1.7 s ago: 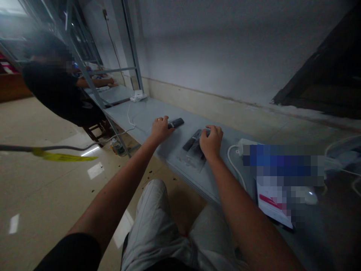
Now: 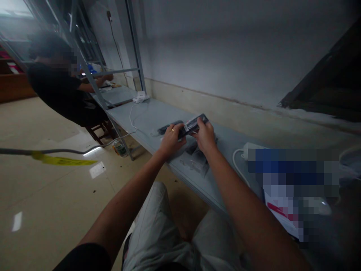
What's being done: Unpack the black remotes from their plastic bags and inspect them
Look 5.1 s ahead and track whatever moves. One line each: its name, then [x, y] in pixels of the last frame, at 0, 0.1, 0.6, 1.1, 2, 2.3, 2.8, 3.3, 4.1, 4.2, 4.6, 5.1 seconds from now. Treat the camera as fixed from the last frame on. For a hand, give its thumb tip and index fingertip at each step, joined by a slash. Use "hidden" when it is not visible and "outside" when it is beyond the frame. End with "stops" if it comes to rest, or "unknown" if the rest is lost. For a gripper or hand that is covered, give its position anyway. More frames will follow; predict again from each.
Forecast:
black remote with white label: [191, 126] [191, 124] [187, 122] [182, 126] [175, 121] [181, 124] [180, 122] [187, 126] [187, 129] [187, 129] [187, 130] [191, 127]
clear plastic bag: [191, 126] [191, 124] [190, 119] [201, 111] [209, 113] [202, 116] [204, 118] [202, 120] [202, 124] [202, 124] [202, 124] [205, 126]
left hand: [183, 138]/[184, 126] [184, 138]/[182, 125] [180, 137]/[176, 132] [179, 135]/[175, 131] [177, 128]/[169, 125] [181, 132]/[174, 127] [179, 130]/[174, 126] [182, 132]/[178, 127] [176, 128]/[173, 131] [176, 128]/[173, 130] [174, 127]/[170, 128] [174, 125]/[173, 127]
right hand: [198, 117]/[197, 119] [198, 114]/[197, 116] [205, 101]/[196, 102] [209, 96]/[205, 97] [208, 105]/[201, 109] [195, 107]/[190, 116] [208, 109]/[193, 116] [189, 119]/[190, 121] [195, 122]/[196, 123] [195, 122]/[196, 123] [195, 122]/[195, 123] [202, 120]/[201, 122]

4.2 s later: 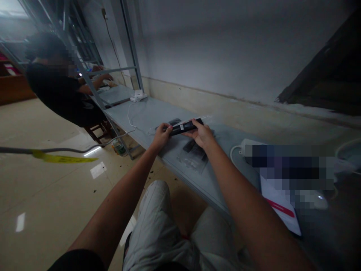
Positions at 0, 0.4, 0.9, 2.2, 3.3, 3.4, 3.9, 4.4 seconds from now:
black remote with white label: [184, 127] [184, 128] [188, 125] [186, 127] [187, 125] [187, 125] [170, 121] [161, 123]
clear plastic bag: [199, 121] [199, 122] [202, 123] [207, 122] [208, 121] [208, 121] [203, 122] [201, 122]
left hand: [173, 126]/[170, 128] [172, 125]/[167, 126] [171, 123]/[170, 126] [178, 132]/[173, 125] [171, 125]/[169, 132] [170, 125]/[169, 132] [153, 123]/[155, 126] [144, 126]/[148, 128]
right hand: [192, 120]/[193, 121] [192, 120]/[192, 121] [199, 118]/[198, 120] [196, 120]/[196, 119] [196, 119]/[195, 118] [195, 119]/[195, 118] [212, 119]/[203, 117] [210, 119]/[203, 117]

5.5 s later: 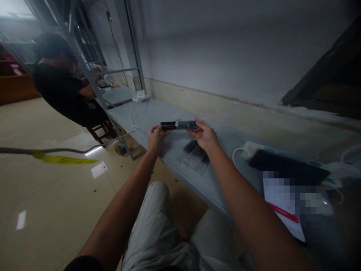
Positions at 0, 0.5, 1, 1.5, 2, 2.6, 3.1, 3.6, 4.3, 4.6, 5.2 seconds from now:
black remote with white label: [179, 125] [194, 125] [203, 124] [202, 125] [196, 139] [195, 140] [192, 143] stops
black remote with white label: [170, 124] [170, 124] [170, 124] [170, 124] [170, 124] [170, 124] [170, 126] [192, 123] [189, 121] [188, 121] [183, 125]
clear plastic bag: [199, 124] [202, 122] [203, 124] [201, 125] [195, 140] [193, 141] [190, 145] stops
clear plastic bag: [170, 124] [170, 124] [170, 124] [170, 124] [170, 124] [170, 124] [170, 126] [192, 123] [191, 118] [193, 115] [198, 115]
left hand: [162, 124]/[160, 126] [174, 128]/[174, 131] [180, 127]/[182, 127] [179, 131]/[181, 128] [181, 148]/[184, 147] [167, 130]/[167, 133] [168, 134]/[166, 127] [184, 130]/[180, 124] [182, 133]/[178, 129] [181, 132]/[178, 129] [181, 132]/[178, 126]
right hand: [196, 123]/[197, 119] [193, 121]/[195, 121] [185, 126]/[185, 123] [207, 115]/[201, 121] unknown

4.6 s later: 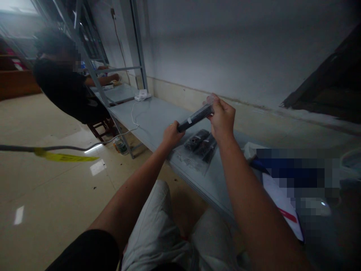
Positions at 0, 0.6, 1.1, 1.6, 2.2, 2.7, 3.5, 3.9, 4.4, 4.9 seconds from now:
black remote with white label: [192, 120] [188, 125] [176, 118] [188, 124] [188, 125] [189, 126] [194, 125] stops
clear plastic bag: [198, 114] [203, 115] [218, 115] [209, 122] [208, 125] [207, 121] [213, 124] stops
black battery cover: hidden hidden hidden hidden hidden hidden [183, 125] [182, 125] [180, 127] [171, 125]
left hand: [183, 132]/[180, 128] [184, 131]/[180, 125] [177, 125]/[169, 124] [190, 132]/[181, 125] [190, 134]/[180, 125] [191, 135]/[180, 124] [182, 123]/[179, 130] [180, 121]/[178, 131] [180, 122]/[177, 132] [176, 120]/[174, 125]
right hand: [215, 98]/[209, 95] [204, 105]/[200, 108] [233, 109]/[220, 108] [215, 115]/[204, 118] [213, 116]/[203, 121] [196, 121]/[198, 121] [203, 125]/[204, 122] stops

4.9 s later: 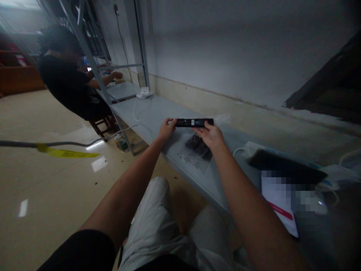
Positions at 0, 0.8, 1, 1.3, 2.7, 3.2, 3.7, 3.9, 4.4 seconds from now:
black remote with white label: [194, 123] [196, 121] [196, 121] [195, 122] [193, 123] [192, 121] [171, 119] stops
black battery cover: [172, 123] [162, 117] [165, 118] hidden [181, 124] [181, 122] hidden hidden hidden
left hand: [177, 118]/[175, 123] [162, 120]/[164, 120] [162, 118]/[164, 120] unknown
right hand: [205, 122]/[206, 120] [206, 122]/[206, 120] [206, 122]/[206, 120] [205, 122]/[206, 120] [202, 122]/[204, 121] [201, 121]/[203, 121] [216, 119]/[209, 117] [218, 120]/[212, 117] [220, 120]/[213, 118]

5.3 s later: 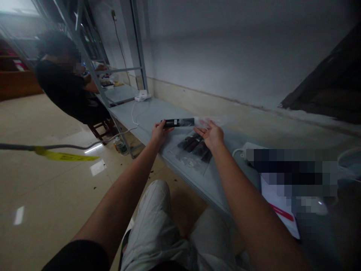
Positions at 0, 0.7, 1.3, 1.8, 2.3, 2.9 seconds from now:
black remote with white label: [178, 123] [184, 122] [198, 122] [203, 121] [196, 130] [187, 138]
clear plastic bag: [205, 122] [202, 120] [202, 122] [201, 122] [195, 131] [186, 139]
left hand: [164, 120]/[161, 123] [168, 121]/[168, 123] [175, 121]/[177, 124] [176, 123]/[179, 125] [182, 138]/[183, 140] [173, 122]/[169, 131]
right hand: [209, 121]/[207, 119] [198, 121]/[202, 117] [191, 121]/[194, 121] [191, 121]/[193, 122] [207, 124]/[211, 119] [221, 130]/[218, 131]

